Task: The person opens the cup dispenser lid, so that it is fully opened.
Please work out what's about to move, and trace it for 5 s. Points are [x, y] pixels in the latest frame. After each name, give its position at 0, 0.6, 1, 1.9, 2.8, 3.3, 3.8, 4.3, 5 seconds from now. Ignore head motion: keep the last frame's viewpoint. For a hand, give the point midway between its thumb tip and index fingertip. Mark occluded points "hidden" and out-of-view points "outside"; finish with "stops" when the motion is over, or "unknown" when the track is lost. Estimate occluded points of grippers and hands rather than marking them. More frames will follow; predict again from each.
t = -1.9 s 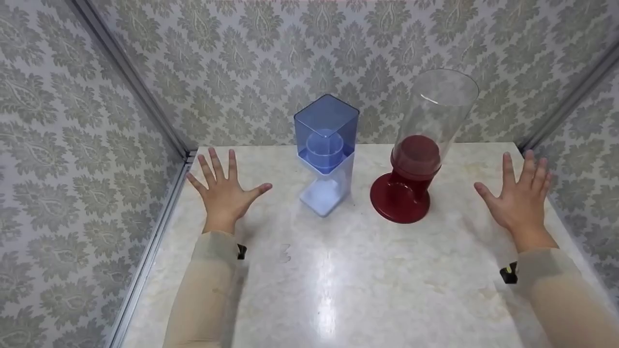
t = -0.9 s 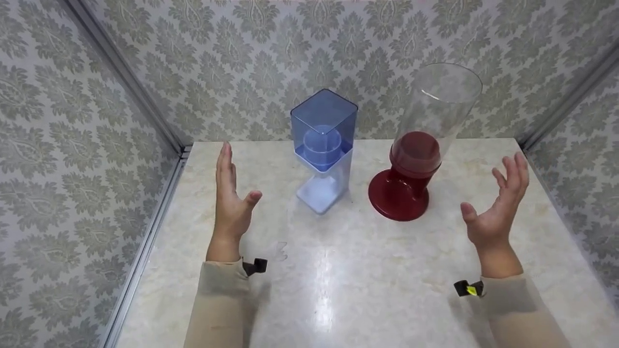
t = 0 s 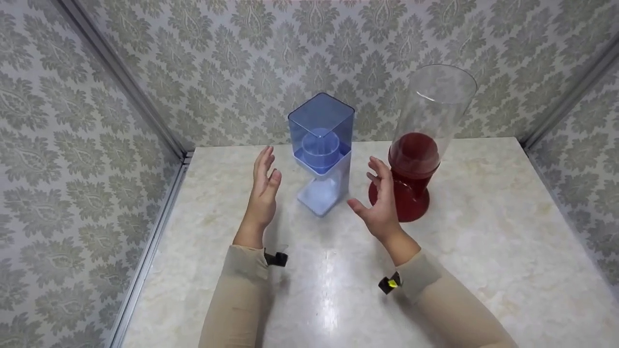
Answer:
translucent blue square lid: [321, 130] [321, 130] [321, 129] [324, 140] [332, 153] [332, 154] [331, 154] [329, 154] [312, 160]
light blue cup dispenser base: [323, 180] [323, 180] [319, 179] [323, 187] [333, 200] [331, 201] [329, 202] [327, 202] [317, 207]
left hand: [271, 155] [282, 136] [296, 139] [301, 160] [313, 186] [283, 171] [294, 149] [301, 163] [283, 185]
right hand: [354, 176] [334, 149] [326, 146] [337, 154] [340, 167] [350, 167] [328, 168] [328, 165] [319, 168]

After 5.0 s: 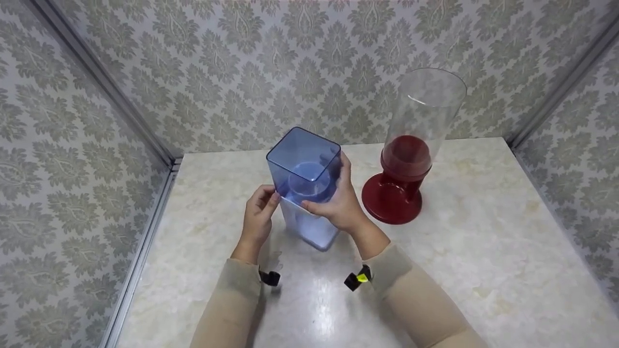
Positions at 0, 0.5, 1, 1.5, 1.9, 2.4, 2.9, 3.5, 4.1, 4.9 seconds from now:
translucent blue square lid: [305, 165] [297, 174] [296, 180] [294, 181] [295, 180] [295, 180] [295, 177] [300, 154] [303, 130] [306, 145]
left hand: [275, 191] [273, 205] [281, 198] [288, 197] stops
right hand: [312, 174] [308, 176] [305, 180] [306, 179] [298, 169] [298, 166] [301, 165] [309, 137] [312, 114] [312, 136]

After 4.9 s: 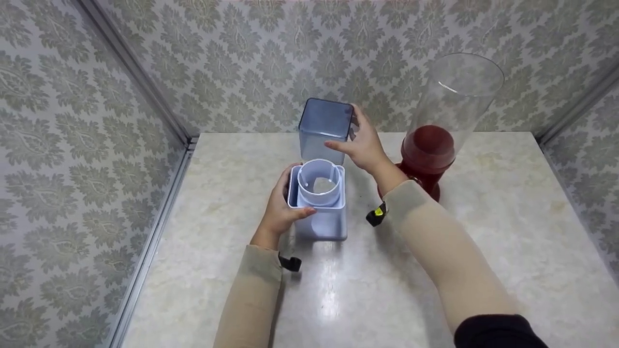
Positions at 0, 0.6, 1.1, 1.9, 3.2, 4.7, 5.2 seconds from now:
translucent blue square lid: [325, 130] [324, 142] [327, 147] [326, 152] stops
left hand: [303, 183] [302, 184] [302, 184] [303, 186] [314, 195] [397, 150] [402, 131]
right hand: [331, 121] [331, 139] [332, 143] [336, 150] [402, 190] [452, 149] [455, 120]

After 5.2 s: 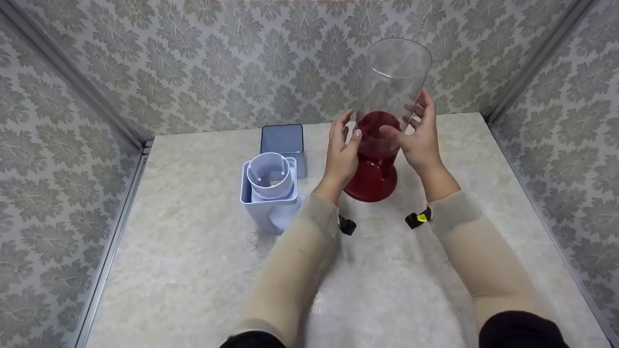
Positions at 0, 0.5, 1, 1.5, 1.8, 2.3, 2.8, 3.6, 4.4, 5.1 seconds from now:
clear cylindrical lid: [392, 94] [391, 94] [390, 98] [396, 104] [400, 105] [404, 114] [406, 117] [406, 122] stops
dark red cup dispenser base: [373, 163] [373, 163] [372, 167] [377, 171] [379, 173] [380, 181] [380, 183] [381, 188] stops
left hand: [350, 118] [352, 116] [352, 124] [361, 135] [362, 140] [359, 154] [361, 153] [364, 166] [355, 167] [357, 167]
right hand: [397, 104] [390, 98] [396, 96] [391, 102] [394, 105] [397, 112] [401, 118] [412, 128] [423, 97] [403, 106]

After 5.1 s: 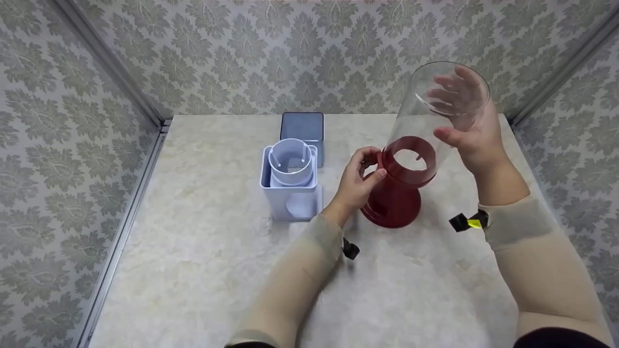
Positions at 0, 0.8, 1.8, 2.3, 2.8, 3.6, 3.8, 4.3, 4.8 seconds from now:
clear cylindrical lid: [437, 120] [439, 121] [454, 69] [446, 63] [422, 91] [401, 107] [397, 108] [394, 112] [393, 112]
right hand: [435, 99] [441, 101] [466, 50] [458, 42] [435, 74] [412, 95] [409, 97] [401, 99] [404, 99]

